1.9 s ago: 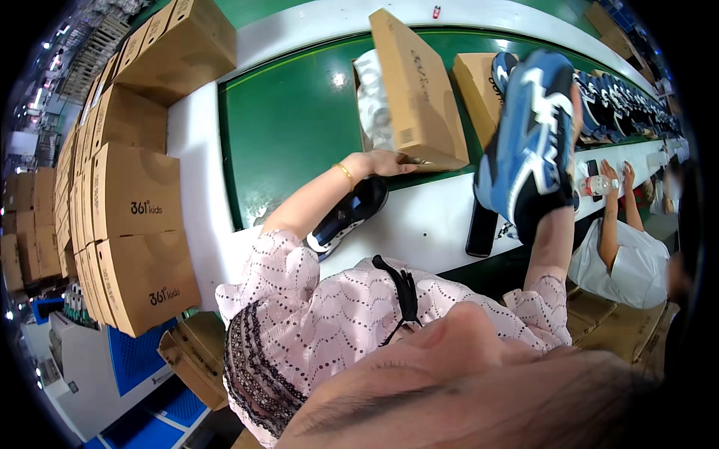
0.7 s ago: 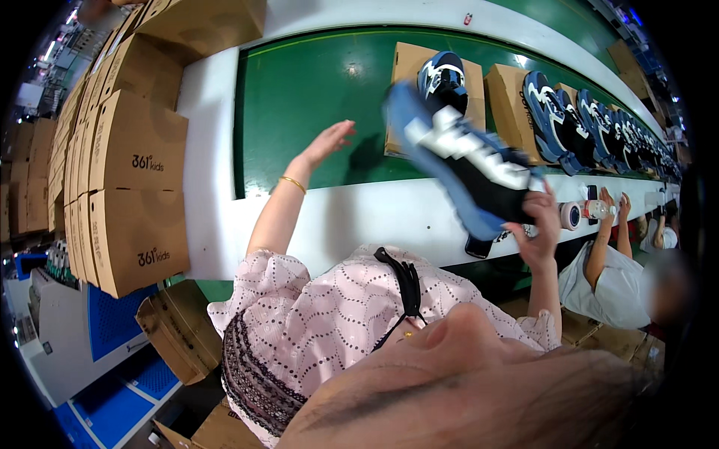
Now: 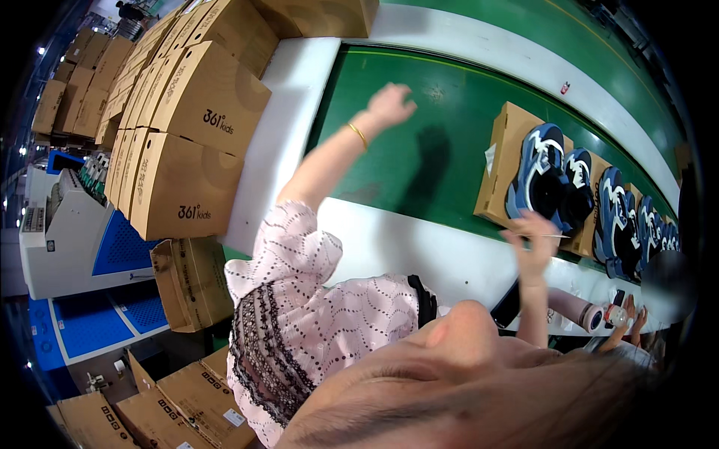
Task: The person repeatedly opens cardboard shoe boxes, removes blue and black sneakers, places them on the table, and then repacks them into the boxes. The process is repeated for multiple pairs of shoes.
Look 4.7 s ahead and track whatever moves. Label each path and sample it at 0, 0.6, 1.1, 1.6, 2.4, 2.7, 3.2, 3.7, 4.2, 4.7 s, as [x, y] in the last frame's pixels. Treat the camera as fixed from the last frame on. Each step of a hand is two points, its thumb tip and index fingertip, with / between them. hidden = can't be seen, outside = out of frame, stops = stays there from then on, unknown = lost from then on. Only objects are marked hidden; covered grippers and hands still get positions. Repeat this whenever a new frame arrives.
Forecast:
cardboard shoe box: hidden [344, 23] [377, 82] [385, 192] [426, 146] [424, 157] [438, 150] [437, 150] [441, 149] [445, 148]
patterned white tissue paper: hidden hidden hidden hidden hidden [420, 184] [420, 184] [420, 184] [408, 168] [411, 158]
thin metal pick: [553, 236] [450, 229] [451, 219] hidden hidden [523, 213] [535, 173] [519, 172] [525, 139] [460, 64]
left hand: [414, 105]/[409, 92] outside [328, 3]/[332, 3] [354, 144]/[369, 156] [398, 159]/[387, 170] [420, 113]/[410, 111] [489, 197]/[489, 183] [453, 213]/[471, 195] [429, 177]/[419, 149] [410, 177]/[400, 153]
right hand: [510, 230]/[519, 226] [432, 245]/[438, 243] [433, 230]/[439, 229] [442, 228]/[448, 216] [532, 223]/[511, 206] [550, 224]/[522, 219] [520, 161]/[521, 167] [508, 164]/[512, 170] [515, 139]/[516, 138] [461, 75]/[465, 72]

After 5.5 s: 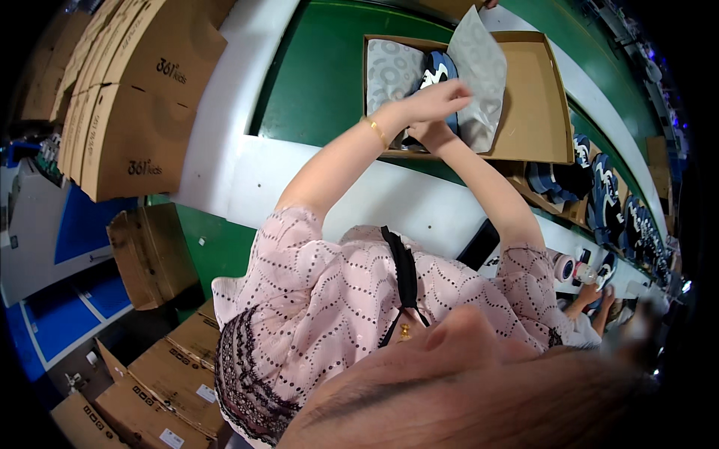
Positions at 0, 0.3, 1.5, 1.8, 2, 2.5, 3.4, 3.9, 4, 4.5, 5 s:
cardboard shoe box: [438, 99] [442, 100] [419, 95] [425, 88] [432, 92] [444, 98] [464, 98] stops
blue and black sneaker: [438, 84] [445, 101] [458, 200] [458, 200] [458, 200] [458, 200] [453, 199] [454, 230] [467, 245] [460, 90] [466, 89]
blue and black sneaker: hidden hidden [378, 78] [385, 89] [403, 99] [332, 125] [432, 32] [473, 55] [437, 63] [369, 88] [420, 164]
patterned white tissue paper: [474, 81] [490, 87] [490, 87] [490, 87] [463, 76] [471, 108] [471, 108] hidden hidden hidden hidden
left hand: [470, 104]/[468, 97] [393, 141]/[397, 109] [377, 97]/[353, 78] [392, 111]/[368, 99] [407, 90]/[395, 88] [269, 163]/[303, 134] [382, 42]/[411, 38] [443, 59]/[449, 64] [408, 70]/[413, 73] [316, 118]/[342, 107] [359, 104]/[386, 127]
right hand: [415, 132]/[411, 128] [434, 108]/[446, 93] [453, 229]/[455, 217] [502, 133]/[504, 128] [486, 129]/[497, 125] [468, 134]/[493, 124] [430, 243]/[458, 209] [458, 248]/[461, 224] [478, 263]/[479, 237] [458, 102]/[469, 85] [498, 206]/[502, 166]

